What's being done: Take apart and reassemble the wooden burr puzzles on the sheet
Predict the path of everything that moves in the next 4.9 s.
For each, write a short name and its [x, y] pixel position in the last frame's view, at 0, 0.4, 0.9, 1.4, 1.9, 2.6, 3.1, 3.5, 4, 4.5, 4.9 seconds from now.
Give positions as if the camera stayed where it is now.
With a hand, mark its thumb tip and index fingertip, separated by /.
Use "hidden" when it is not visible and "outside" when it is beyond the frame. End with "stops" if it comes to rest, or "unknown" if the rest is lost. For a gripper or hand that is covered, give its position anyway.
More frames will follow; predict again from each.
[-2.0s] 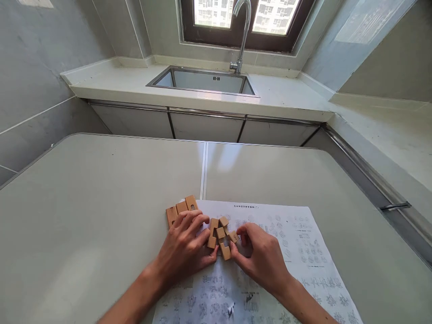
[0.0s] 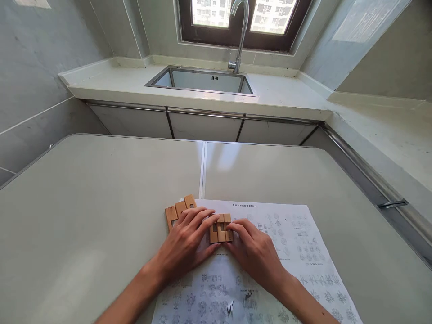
light wooden notched block: [213, 232] [207, 221] [200, 208] [201, 213] stops
light wooden notched block: [221, 229] [216, 224] [207, 205] [208, 209] stops
light wooden notched block: [228, 228] [223, 221] [214, 207] stops
left hand: [217, 240]/[221, 219] [223, 231]/[226, 216] [224, 233]/[227, 227] [228, 258]/[235, 261] stops
right hand: [229, 237]/[228, 231] [234, 236]/[226, 221] [235, 238]/[225, 230] [235, 240]/[227, 243] [237, 244]/[228, 245] [238, 245]/[227, 245] [237, 245]/[227, 245] [236, 244]/[226, 245] [239, 246]/[226, 246] [237, 245]/[226, 245] [236, 244]/[227, 245]

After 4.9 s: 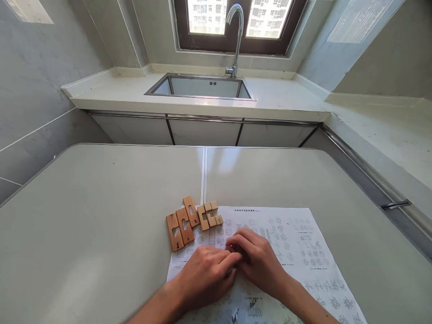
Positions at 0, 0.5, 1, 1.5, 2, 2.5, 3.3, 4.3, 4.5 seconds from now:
brown wooden slat with side notch: [175, 232] [175, 232] [178, 236] [177, 233] [176, 232] [171, 243] [170, 256] [202, 293] [215, 279]
brown wooden slat with side notch: [185, 226] [185, 226] [187, 229] [185, 225] [184, 225] [178, 234] [179, 248] [216, 288] [241, 289]
brown wooden slat with closed slot: [192, 212] [192, 212] [192, 212] [193, 214] [192, 218] [188, 226] [189, 238] [226, 273] [251, 272]
left hand: [231, 265]/[239, 267] [224, 276]/[233, 270] [196, 237]/[191, 213] [198, 238]/[191, 199] [194, 232]/[188, 204] [188, 242]/[184, 210] [187, 256]/[183, 220] [227, 298]/[225, 248] [254, 300]/[254, 243]
right hand: [239, 250]/[230, 251] [237, 246]/[231, 248] [252, 246]/[248, 250] [250, 247]/[247, 252] [250, 247]/[247, 253] [250, 246]/[246, 251] [251, 247]/[246, 251] [250, 253]/[244, 251] [268, 258]/[234, 247]

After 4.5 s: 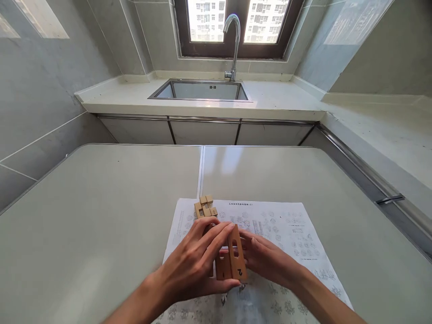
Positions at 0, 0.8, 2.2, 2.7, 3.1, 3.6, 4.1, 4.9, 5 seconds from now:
brown wooden slat with side notch: [203, 259] [244, 222] [247, 236] [246, 238] [248, 240] [245, 239] [245, 240] stops
brown wooden slat with side notch: [223, 265] [255, 230] [268, 238] [272, 232] hidden hidden hidden hidden hidden
brown wooden slat with closed slot: [236, 254] [266, 235] [264, 241] [267, 229] [266, 238] [263, 234] [267, 242] [267, 248] [267, 249]
left hand: [239, 280]/[238, 225] [240, 232]/[232, 214] [243, 239]/[244, 235] [243, 239]/[243, 234] [246, 245]/[246, 239] [245, 244]/[244, 239] [240, 239]/[245, 241] [241, 238]/[244, 237] [241, 239]/[243, 237]
right hand: [251, 241]/[223, 234] [258, 216]/[238, 214] [265, 208]/[258, 221] [269, 205]/[260, 215] [265, 212]/[258, 218] [264, 209]/[248, 213] [258, 217]/[248, 216] [254, 223]/[250, 225] [255, 224]/[250, 228]

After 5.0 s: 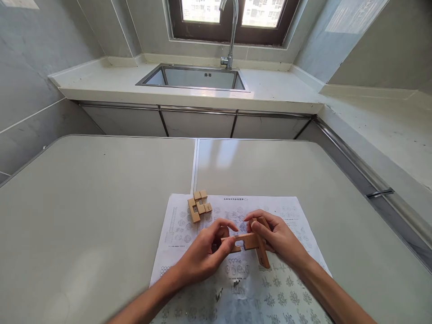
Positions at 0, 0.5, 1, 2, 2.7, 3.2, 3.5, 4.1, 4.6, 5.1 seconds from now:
brown wooden slat with side notch: [241, 242] [237, 239] [233, 240] [232, 242] [233, 243] [232, 243] [232, 243] [236, 245] [238, 248] [242, 253]
brown wooden slat with side notch: hidden [267, 225] [266, 231] [264, 233] [263, 234] [263, 234] [261, 233] [260, 232] [258, 230] hidden
brown wooden slat with closed slot: [261, 246] [256, 248] [244, 250] [242, 253] [240, 252] [240, 251] [240, 251] [237, 248] [236, 249] [237, 252]
left hand: [235, 238]/[237, 235] [225, 223]/[228, 227] [227, 225]/[228, 234] [227, 227]/[225, 236] [228, 227]/[224, 238] [228, 227]/[223, 238] [229, 227]/[224, 237] [230, 228]/[226, 238] [232, 230]/[228, 240] [234, 236]/[232, 246]
right hand: [249, 221]/[244, 224] [259, 224]/[252, 228] [251, 231]/[248, 234] [251, 236]/[247, 238] [249, 235]/[245, 238] [248, 234]/[244, 236] [246, 233]/[243, 237] [244, 233]/[241, 237] stops

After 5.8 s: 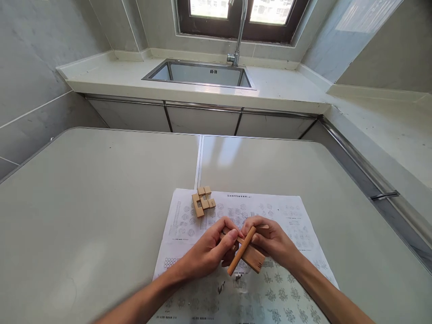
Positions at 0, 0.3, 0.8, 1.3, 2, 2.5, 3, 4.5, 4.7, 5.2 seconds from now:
brown wooden slat with side notch: [246, 251] [248, 254] [237, 224] [230, 218] [229, 219] [233, 221] [233, 220] [234, 236] [236, 230] [239, 231]
brown wooden slat with side notch: hidden hidden [272, 223] [276, 220] [274, 203] [268, 208] [270, 215] [236, 214] [239, 212] [233, 219]
brown wooden slat with closed slot: [242, 250] [245, 255] [241, 226] [233, 215] [230, 212] [235, 214] [236, 213] [244, 218] [244, 216] [244, 221]
left hand: [241, 232]/[238, 242] [240, 234]/[240, 244] [237, 223]/[235, 221] [230, 216]/[237, 228] [230, 217]/[243, 223] [233, 220]/[244, 234] [234, 219]/[243, 234] [238, 224]/[237, 246] [235, 220]/[240, 219] [239, 227]/[240, 225]
right hand: [251, 235]/[246, 237] [254, 240]/[248, 240] [273, 197]/[264, 209] [278, 195]/[270, 211] [275, 197]/[269, 207] [270, 204]/[261, 212] [273, 209]/[266, 218] [253, 218]/[244, 220] [253, 217]/[246, 217] [249, 220]/[243, 223]

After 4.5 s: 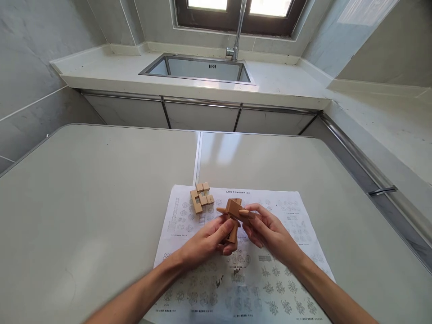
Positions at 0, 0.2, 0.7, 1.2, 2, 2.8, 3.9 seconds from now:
brown wooden slat with side notch: [232, 231] [233, 225] [237, 226] [238, 223] [240, 210] [294, 191] [292, 185]
brown wooden slat with side notch: [234, 210] [237, 208] [231, 214] [232, 212] [237, 216] [295, 189] [296, 185]
brown wooden slat with closed slot: [242, 213] [242, 211] [242, 217] [243, 217] [245, 210] [295, 185] [295, 184]
left hand: [236, 219]/[235, 241] [233, 216]/[239, 215] [237, 223]/[238, 221] [238, 226]/[231, 199] [223, 207]/[225, 194] [235, 219]/[238, 209] [212, 208]/[205, 179]
right hand: [251, 214]/[242, 215] [251, 212]/[244, 212] [247, 216]/[241, 219] [246, 216]/[239, 224] [250, 219]/[245, 233] [293, 185]/[293, 190] [264, 199]/[264, 204]

